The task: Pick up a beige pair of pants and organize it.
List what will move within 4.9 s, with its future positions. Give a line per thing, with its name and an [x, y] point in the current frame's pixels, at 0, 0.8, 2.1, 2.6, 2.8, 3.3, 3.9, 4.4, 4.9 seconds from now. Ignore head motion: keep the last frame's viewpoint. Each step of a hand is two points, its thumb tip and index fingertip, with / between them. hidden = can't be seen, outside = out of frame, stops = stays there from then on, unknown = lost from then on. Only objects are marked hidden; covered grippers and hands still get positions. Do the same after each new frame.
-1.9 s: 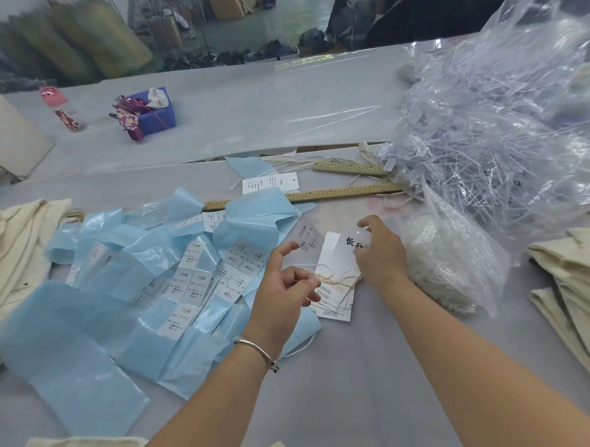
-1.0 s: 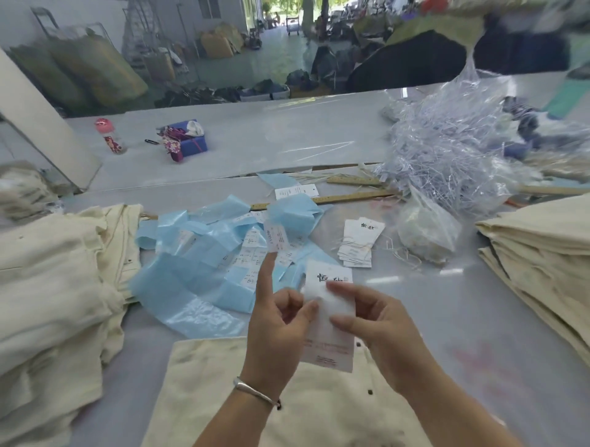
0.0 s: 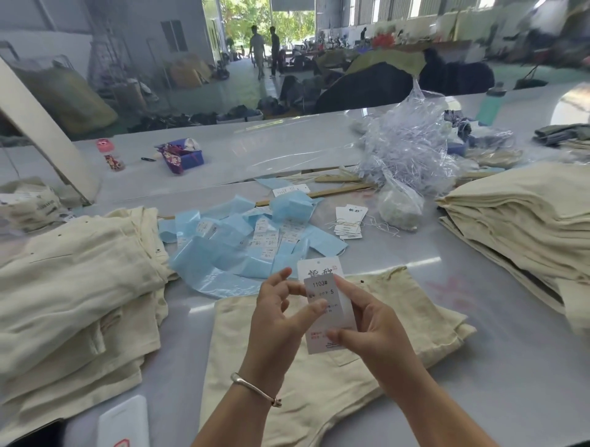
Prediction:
white hang tag: [327, 306] [331, 298] [364, 302] [367, 283] [359, 276] [350, 255] [351, 251] [356, 269] [354, 314]
small white size sticker: [322, 295] [328, 293] [363, 304] [365, 289] [356, 281] [346, 262] [347, 259] [353, 276] [351, 315]
white tag string: [385, 228] [385, 228] [385, 228] [385, 228] [385, 228] [391, 226] [388, 219] [360, 241] [352, 266]
left hand: [325, 303]/[317, 296] [338, 304]/[318, 291] [363, 320]/[359, 311] [365, 269]/[367, 280] [348, 255]/[352, 277] [339, 244]/[339, 262] [340, 242]/[344, 251] [352, 259]/[347, 248] [344, 266]/[361, 268]
right hand: [327, 338]/[330, 278] [326, 334]/[339, 274] [365, 282]/[374, 260] [371, 267]/[372, 253] [373, 261]/[373, 253] [399, 235]/[395, 231] [395, 218]/[394, 218] [361, 245]/[362, 235] [354, 268]/[359, 256]

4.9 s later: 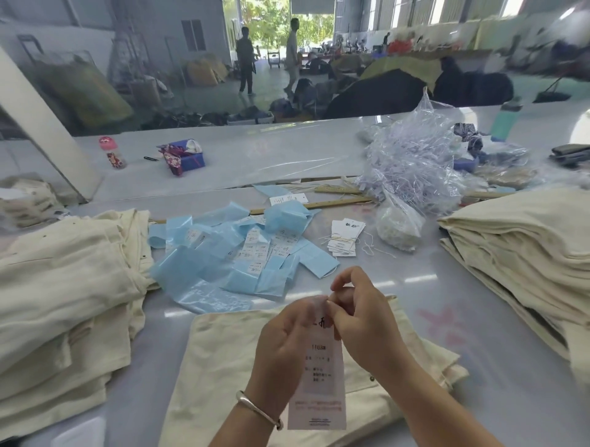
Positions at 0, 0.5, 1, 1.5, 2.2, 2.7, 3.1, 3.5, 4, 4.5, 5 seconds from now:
white hang tag: [318, 364] [313, 365] [349, 437] [369, 369] [392, 273] [392, 273] [392, 273] [392, 268] [383, 276] [394, 282] [390, 286]
white tag string: [325, 302] [319, 333] [361, 395] [378, 302] [383, 299] [380, 293] [375, 278] [380, 271] [381, 278] [390, 292] [389, 279]
left hand: [314, 305]/[334, 306] [318, 340]/[318, 327] [366, 347]/[363, 331] [386, 301]/[389, 293] [373, 294]/[378, 295] [377, 289]/[379, 291] [364, 266]/[368, 270] [366, 255]/[370, 258] [368, 264]/[372, 266] [384, 272]/[387, 269] [384, 265]/[385, 262]
right hand: [330, 303]/[333, 293] [327, 338]/[328, 331] [365, 361]/[366, 350] [488, 237]/[488, 242] [393, 308]/[399, 311] [390, 290]/[387, 292] [415, 304]/[396, 281] [391, 282]/[391, 279] [396, 294]/[390, 296] [391, 291]/[385, 298] [390, 293]/[390, 288]

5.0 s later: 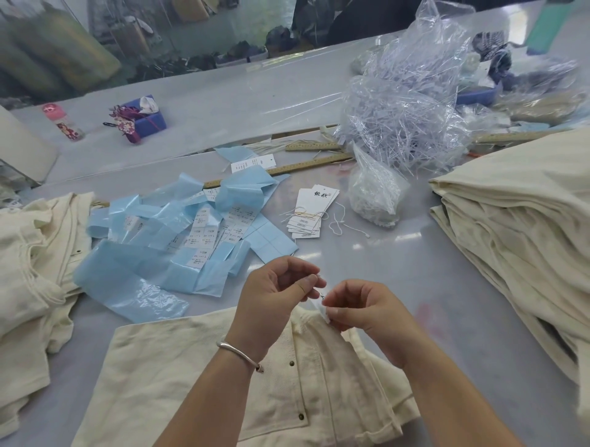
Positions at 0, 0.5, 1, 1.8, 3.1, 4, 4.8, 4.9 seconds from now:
beige pants: [254, 385] [254, 385] [254, 385] [254, 385] [254, 385] [224, 414] hidden hidden
white hang tag: [319, 309] [337, 280] hidden hidden [360, 302] hidden hidden hidden
white tag string: [322, 295] [328, 293] [340, 296] [340, 296] hidden hidden hidden hidden
left hand: [313, 278]/[315, 273] [317, 291]/[318, 285] [338, 296]/[338, 301] [337, 291]/[339, 294] [225, 352]/[229, 346] [17, 441]/[60, 419] unknown
right hand: [326, 313]/[325, 306] [332, 301]/[330, 302] [344, 296]/[339, 294] [337, 290]/[333, 287] [260, 345]/[251, 311] outside/[217, 422] unknown

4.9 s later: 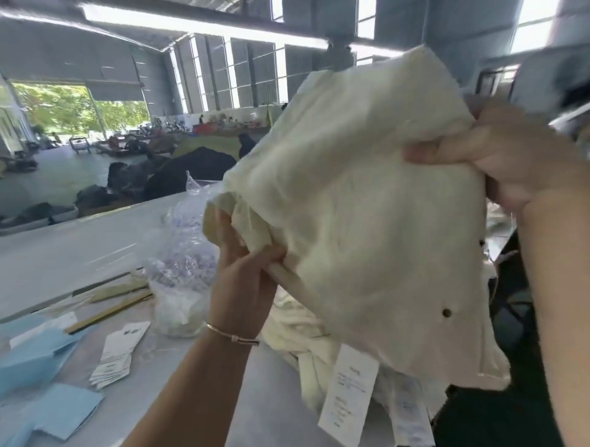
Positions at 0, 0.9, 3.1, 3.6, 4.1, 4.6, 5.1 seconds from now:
beige pants: [369, 221] [345, 284] hidden [263, 273] stops
left hand: [284, 254]/[249, 194] [277, 296]/[265, 288] unknown
right hand: [407, 158]/[402, 122] [314, 261]/[314, 263] unknown

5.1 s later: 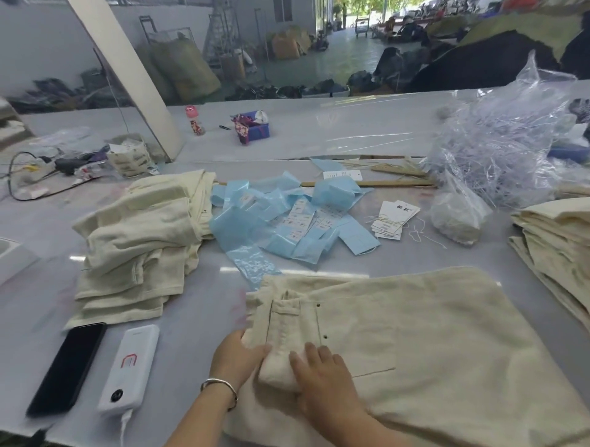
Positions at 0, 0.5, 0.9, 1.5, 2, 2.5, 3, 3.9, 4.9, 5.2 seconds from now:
beige pants: [410, 359] [410, 364] [409, 366] [408, 364] [411, 363] [418, 368] [419, 375] [382, 348] stops
blue label backing strip: [235, 232] [235, 232] [235, 232] [235, 232] [235, 232] [235, 232] [235, 232] [221, 217] [228, 219] [230, 220]
left hand: [271, 346]/[257, 339] [328, 320]/[311, 320] [315, 323]/[306, 322] [293, 333]/[296, 335] [289, 344]/[290, 329] [295, 335]/[285, 313] [294, 336]/[293, 316] [229, 242]/[220, 240] [227, 225]/[230, 223] [225, 231]/[230, 224]
right hand: [296, 433]/[295, 382] [335, 364]/[324, 342] [346, 341]/[341, 337] [337, 330]/[307, 285] [347, 363]/[337, 352] [341, 366]/[335, 352] [335, 350]/[333, 344] [279, 260]/[268, 242] [240, 272]/[232, 260] [215, 254]/[212, 240]

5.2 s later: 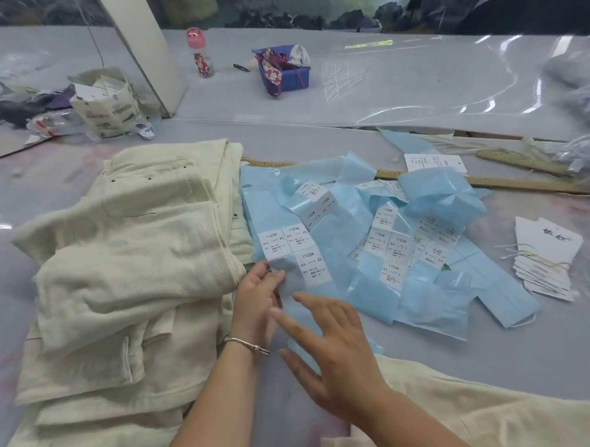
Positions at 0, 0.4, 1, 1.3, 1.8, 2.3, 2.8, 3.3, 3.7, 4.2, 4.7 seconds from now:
blue label backing strip: [293, 253] [298, 264] [291, 263] [277, 274] [279, 256] stops
small white size sticker: [313, 267] [316, 274] [312, 284] [384, 289] [512, 369] [568, 327] [545, 291] [547, 264] [531, 242] [565, 209] [533, 325]
white hang tag: [555, 247] [555, 247] [555, 247] [555, 247] [555, 247] [555, 247] [555, 247] [547, 240] [565, 240] outside outside
left hand: [284, 272]/[291, 257] [288, 280]/[298, 260] [296, 256]/[305, 253] [266, 235]/[264, 245] [535, 390]/[521, 387] outside [575, 302]/[572, 300] [566, 273]/[569, 270] [557, 273]/[558, 251] outside outside/[560, 365]
right hand: [284, 344]/[275, 309] [323, 265]/[320, 240] [314, 266]/[314, 265] [423, 296]/[420, 284] [587, 364]/[582, 370] outside [586, 250]/[576, 238] [541, 248]/[560, 231] [583, 239]/[577, 230] outside outside

